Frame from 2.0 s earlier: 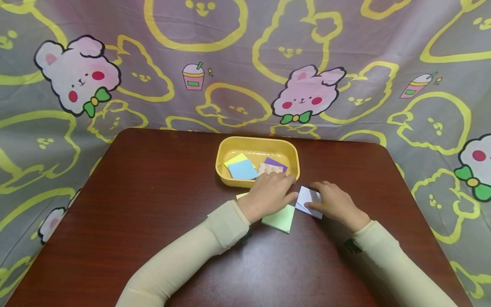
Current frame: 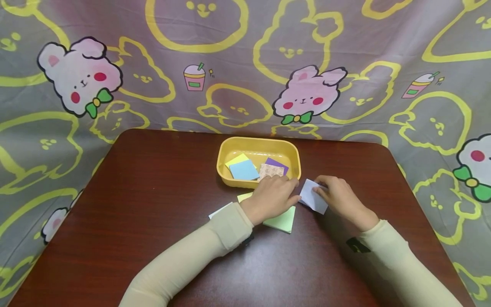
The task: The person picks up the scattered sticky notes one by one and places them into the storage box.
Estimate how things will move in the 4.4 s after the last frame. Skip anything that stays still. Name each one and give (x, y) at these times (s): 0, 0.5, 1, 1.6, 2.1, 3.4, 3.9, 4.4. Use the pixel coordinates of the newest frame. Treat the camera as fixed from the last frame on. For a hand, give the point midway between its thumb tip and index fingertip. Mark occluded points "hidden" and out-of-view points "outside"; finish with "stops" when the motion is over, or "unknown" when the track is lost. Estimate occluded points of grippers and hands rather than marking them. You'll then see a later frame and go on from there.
pale lavender sticky note pad: (315, 196) (319, 192) (321, 189) (323, 186) hidden (317, 181) (315, 179) (313, 178)
left hand: (298, 193) (298, 193) (302, 192) (302, 189) (300, 187) (296, 181) (291, 180) (289, 178)
right hand: (314, 188) (320, 184) (322, 181) (325, 178) unknown

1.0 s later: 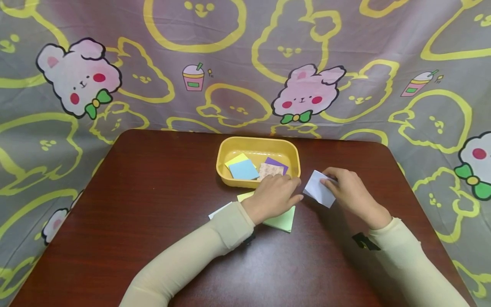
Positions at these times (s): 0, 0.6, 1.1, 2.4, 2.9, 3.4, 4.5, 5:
pale lavender sticky note pad: (321, 188) (322, 185) hidden (316, 181) (314, 178) (312, 177) (306, 174) (304, 172)
left hand: (301, 191) (301, 188) (300, 187) (295, 181) (290, 180) (288, 177) (281, 175) (279, 173)

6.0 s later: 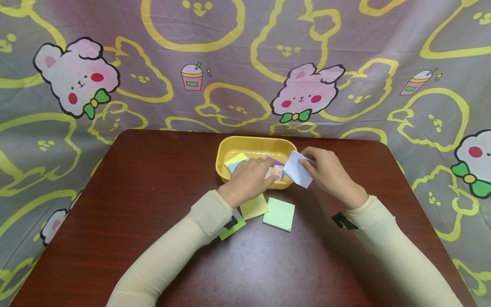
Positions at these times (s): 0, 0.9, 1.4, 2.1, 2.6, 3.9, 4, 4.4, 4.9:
pale lavender sticky note pad: (299, 169) (295, 167) (293, 165) (286, 163) (283, 162) (276, 166) stops
left hand: (276, 171) (273, 168) (272, 167) (271, 166) (266, 165) (261, 163) stops
right hand: (299, 160) (295, 158) (293, 156) (287, 153) (282, 153) (275, 157) (275, 157) (271, 156) (269, 155)

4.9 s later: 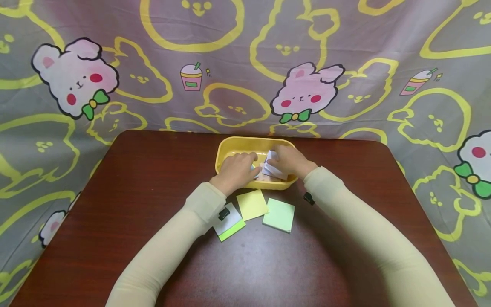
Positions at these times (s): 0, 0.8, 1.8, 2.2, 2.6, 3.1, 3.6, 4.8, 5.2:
left hand: (259, 164) (258, 165) (256, 165) (257, 165) (256, 167) (253, 170) (252, 172) (243, 178) (240, 180)
right hand: (269, 156) (268, 155) (266, 161) (264, 164) (263, 167) (266, 171) (267, 175) (263, 186) (263, 191)

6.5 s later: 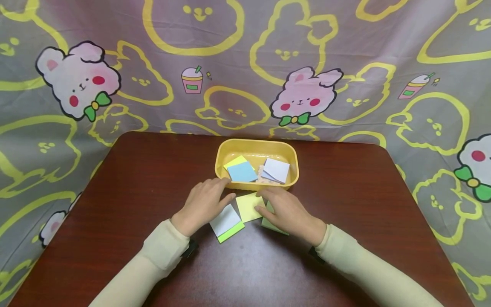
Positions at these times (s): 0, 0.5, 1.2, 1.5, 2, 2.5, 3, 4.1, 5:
white and lime green sticky note pad: (227, 223) (227, 223) (227, 223) (227, 223) (228, 223) (227, 223) (226, 221) (226, 215) (226, 213)
left hand: (231, 190) (231, 198) (227, 209) (225, 215) (225, 216) (226, 216) (223, 210) (227, 204) (229, 202)
right hand: (256, 203) (254, 206) (249, 210) (249, 210) (249, 210) (248, 209) (246, 208) (245, 205) (241, 199)

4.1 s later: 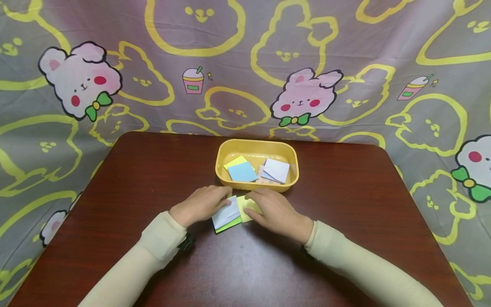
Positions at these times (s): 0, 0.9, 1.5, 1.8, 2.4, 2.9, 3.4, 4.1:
white and lime green sticky note pad: (226, 214) (227, 212) (226, 209) (226, 207) (227, 204) (228, 199) (228, 194) (230, 189)
left hand: (228, 204) (229, 202) (229, 199) (229, 197) (229, 193) (230, 187) (229, 182) (230, 176)
right hand: (245, 205) (241, 199) (240, 195) (240, 193) (243, 191) (244, 186) (246, 183) (248, 178)

